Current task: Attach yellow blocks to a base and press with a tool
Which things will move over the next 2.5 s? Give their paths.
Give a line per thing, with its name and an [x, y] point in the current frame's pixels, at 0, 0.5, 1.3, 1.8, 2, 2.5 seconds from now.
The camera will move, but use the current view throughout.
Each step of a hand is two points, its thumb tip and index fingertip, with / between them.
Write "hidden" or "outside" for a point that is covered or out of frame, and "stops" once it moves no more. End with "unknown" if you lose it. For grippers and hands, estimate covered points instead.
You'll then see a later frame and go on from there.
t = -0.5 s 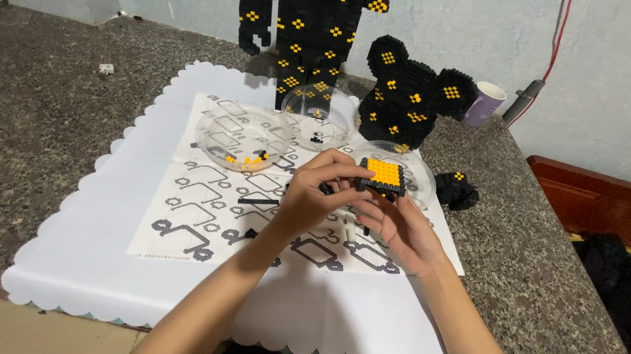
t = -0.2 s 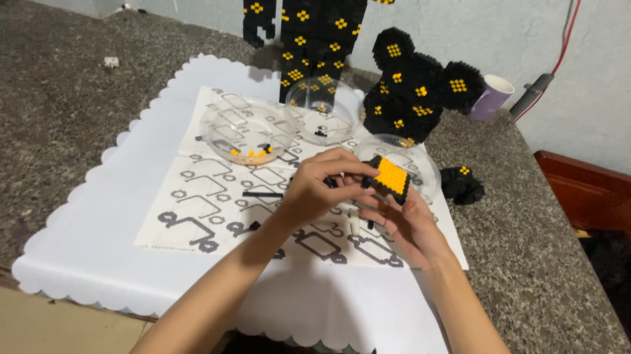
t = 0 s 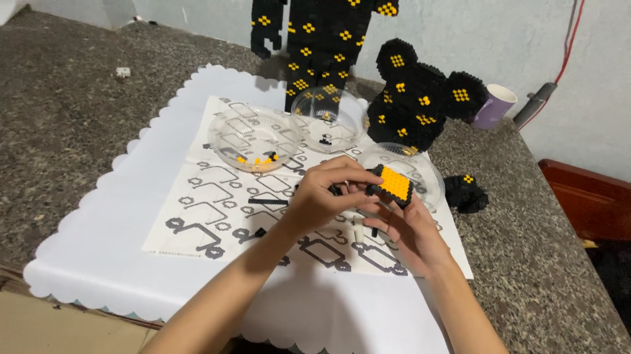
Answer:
small yellow block: hidden hidden hidden [263, 145] [257, 146] [252, 133]
left hand: [375, 200]/[377, 182] [305, 144]/[310, 124] [259, 154]/[263, 155] [262, 152]/[265, 148] [260, 153]/[262, 148] [256, 135]/[261, 132]
right hand: [416, 205]/[381, 182] [424, 193]/[379, 188] [415, 195]/[380, 177] [390, 204]/[374, 180] [400, 200]/[380, 173] [408, 196]/[380, 172]

